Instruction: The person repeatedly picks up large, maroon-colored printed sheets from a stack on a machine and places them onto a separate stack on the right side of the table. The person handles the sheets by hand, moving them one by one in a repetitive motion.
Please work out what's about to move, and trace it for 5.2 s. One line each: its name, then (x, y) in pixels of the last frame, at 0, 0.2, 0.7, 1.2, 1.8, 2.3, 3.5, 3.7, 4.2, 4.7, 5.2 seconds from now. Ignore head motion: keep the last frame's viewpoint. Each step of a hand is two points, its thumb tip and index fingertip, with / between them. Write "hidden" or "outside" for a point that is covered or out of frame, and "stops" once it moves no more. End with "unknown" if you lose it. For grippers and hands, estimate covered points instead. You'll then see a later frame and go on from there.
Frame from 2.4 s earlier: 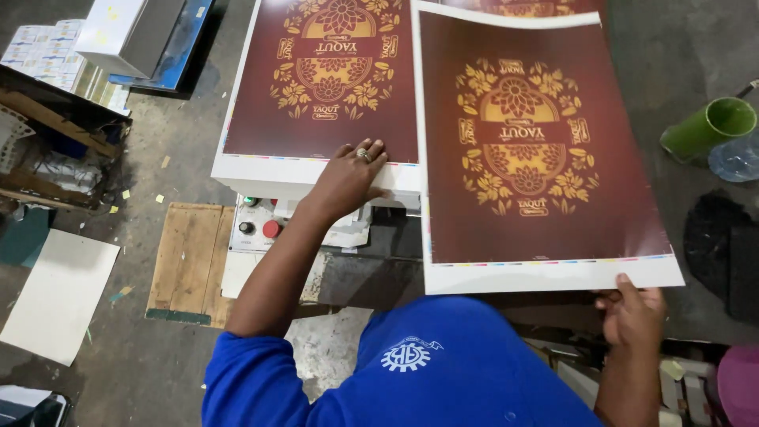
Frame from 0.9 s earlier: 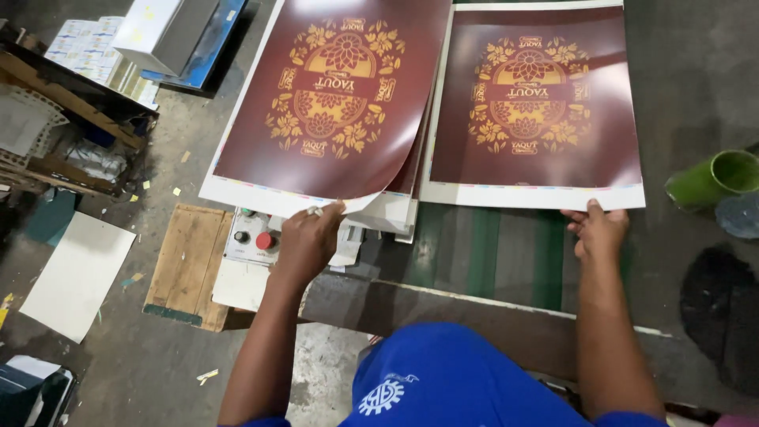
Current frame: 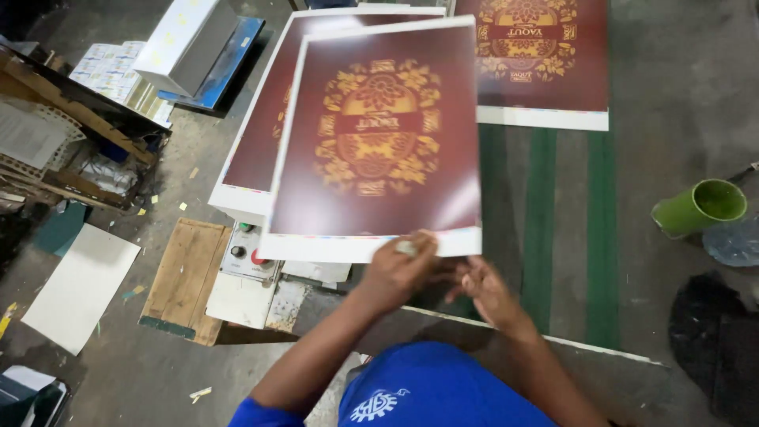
maroon printed sheet: (379, 130) (391, 141) (494, 156) (498, 114) (511, 81) (511, 81) hidden hidden hidden hidden hidden
maroon printed sheet: (263, 125) (263, 125) (263, 125) (295, 84) (309, 129) (385, 190) (505, 143) (508, 87) (519, 10) (519, 10) hidden
maroon printed sheet: hidden hidden hidden hidden (236, 151) (236, 151) (309, 117) (315, 94) (311, 62) (395, 129) (511, 142)
left hand: (431, 263)/(434, 239) (453, 281)/(451, 252) (342, 238)/(339, 198) (331, 215)/(331, 207) (388, 245)/(389, 229) (414, 269)/(408, 252) (338, 221)/(341, 214) (341, 222)/(343, 215) (335, 206)/(338, 190) (429, 258)/(426, 236) (347, 238)/(345, 198)
right hand: (462, 273)/(453, 246) (482, 260)/(471, 257) (592, 297)/(596, 284) (575, 231)/(577, 220) (515, 244)/(510, 231) (527, 286)/(523, 281) (576, 244)/(577, 235) (570, 179)/(571, 172) (535, 157)/(553, 143) (502, 251)/(494, 243) (596, 269)/(595, 260)

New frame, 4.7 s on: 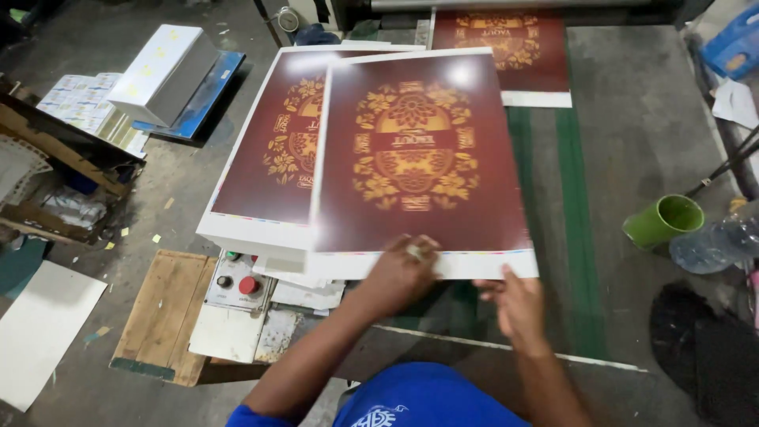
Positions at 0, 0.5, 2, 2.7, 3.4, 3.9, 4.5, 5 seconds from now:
maroon printed sheet: (415, 152) (510, 164) (533, 87) hidden hidden hidden hidden hidden
maroon printed sheet: (279, 136) (279, 136) (391, 149) (514, 186) (507, 79) (502, 93) (502, 93) hidden
maroon printed sheet: hidden hidden (263, 140) (263, 140) (335, 131) (371, 159) (451, 169) (510, 156)
left hand: (438, 275)/(435, 254) (355, 257)/(353, 217) (457, 297)/(455, 281) (362, 256)/(353, 231) (349, 248)/(350, 240) (447, 291)/(441, 263) (259, 215)/(222, 196) (356, 253)/(335, 211)
right hand: (504, 267)/(495, 261) (590, 284)/(587, 275) (470, 271)/(461, 270) (590, 290)/(590, 285) (557, 153)/(553, 156) (462, 266)/(456, 265) (559, 289)/(562, 278) (596, 257)/(592, 255)

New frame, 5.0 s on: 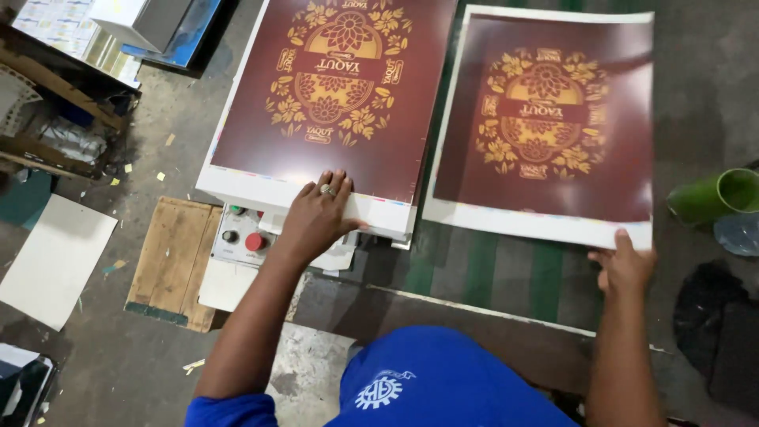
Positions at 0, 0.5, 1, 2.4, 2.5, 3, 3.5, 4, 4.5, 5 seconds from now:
maroon printed sheet: (542, 116) (543, 9) outside hidden hidden hidden hidden hidden hidden hidden
maroon printed sheet: (336, 78) (345, 58) (408, 76) (569, 8) (596, 9) (596, 9) (596, 9) hidden hidden hidden
maroon printed sheet: hidden hidden (266, 75) (352, 59) (351, 58) (432, 118) (567, 160) (554, 109) (580, 40) (580, 40)
maroon printed sheet: hidden hidden hidden hidden hidden (271, 92) (271, 92) (343, 80) (343, 80) (405, 129)
left hand: (366, 222)/(344, 176) (342, 198)/(344, 192) (471, 236)/(472, 216) (351, 190)/(354, 180) (345, 191)/(349, 176) (472, 260)/(475, 233) (379, 229)/(372, 183) (366, 201)/(363, 199) (358, 204)/(360, 195) (473, 274)/(469, 253)
right hand: (620, 229)/(616, 226) (615, 91)/(609, 95) (483, 231)/(474, 223) (607, 116)/(593, 121) (593, 141)/(585, 144) (510, 243)/(500, 238) (637, 290)/(640, 276) (595, 216)/(596, 206) (597, 144)/(592, 144) (501, 250)/(491, 241)

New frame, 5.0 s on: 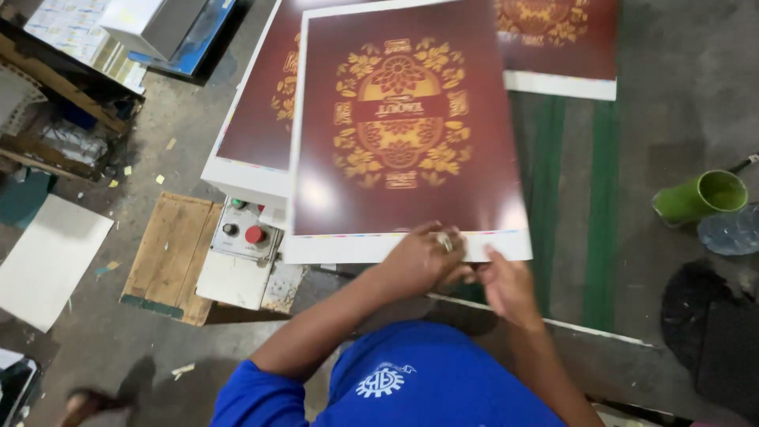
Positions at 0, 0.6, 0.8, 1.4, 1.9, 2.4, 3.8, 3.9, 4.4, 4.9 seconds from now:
maroon printed sheet: (401, 119) (554, 171) (539, 160) (540, 78) outside outside hidden hidden hidden hidden
maroon printed sheet: (261, 95) (261, 95) (342, 79) (352, 61) (359, 29) (386, 6) outside outside outside hidden
maroon printed sheet: hidden hidden hidden hidden hidden (259, 71) (357, 53) (359, 46) (457, 111) (555, 163)
left hand: (461, 264)/(457, 243) (372, 221)/(365, 180) (367, 210)/(365, 194) (372, 212)/(365, 200) (361, 192)/(364, 182) (428, 184)/(423, 170) (347, 179)/(349, 170) (353, 185)/(359, 167) (464, 240)/(461, 207) (391, 224)/(380, 182)
right hand: (490, 247)/(481, 238) (633, 299)/(634, 290) (609, 285)/(612, 276) (594, 181)/(594, 175) (602, 82)/(599, 81) (487, 191)/(479, 173) (605, 124)/(601, 122) (577, 150)/(575, 147) (554, 246)/(554, 236) (627, 296)/(634, 284)

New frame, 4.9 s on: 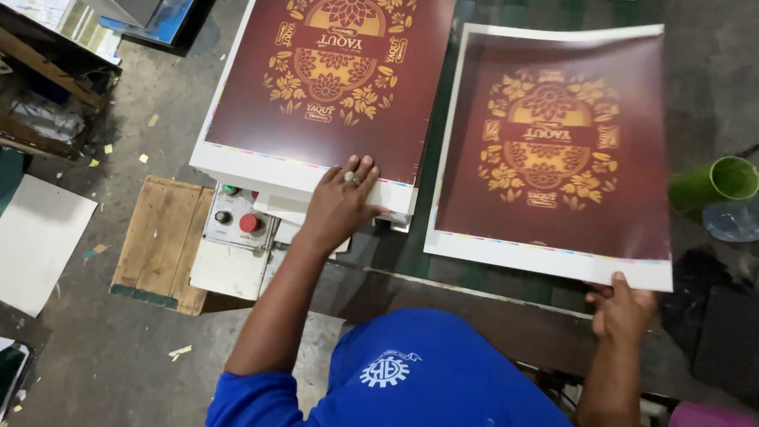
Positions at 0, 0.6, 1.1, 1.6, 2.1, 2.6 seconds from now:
maroon printed sheet: (549, 142) (533, 38) (544, 15) (544, 15) hidden hidden
maroon printed sheet: (334, 62) (334, 54) (382, 114) (524, 156) (531, 140) (548, 52)
maroon printed sheet: hidden hidden (236, 125) (236, 125) (317, 79) (491, 131)
left hand: (387, 210)/(374, 168) (357, 175)/(358, 170) (474, 283)/(469, 256) (357, 208)/(348, 173) (335, 170)/(337, 163) (380, 248)/(384, 230)
right hand: (619, 272)/(625, 260) (593, 131)/(582, 131) (479, 254)/(465, 240) (611, 304)/(616, 299) (597, 260)/(599, 250) (594, 168)/(582, 172)

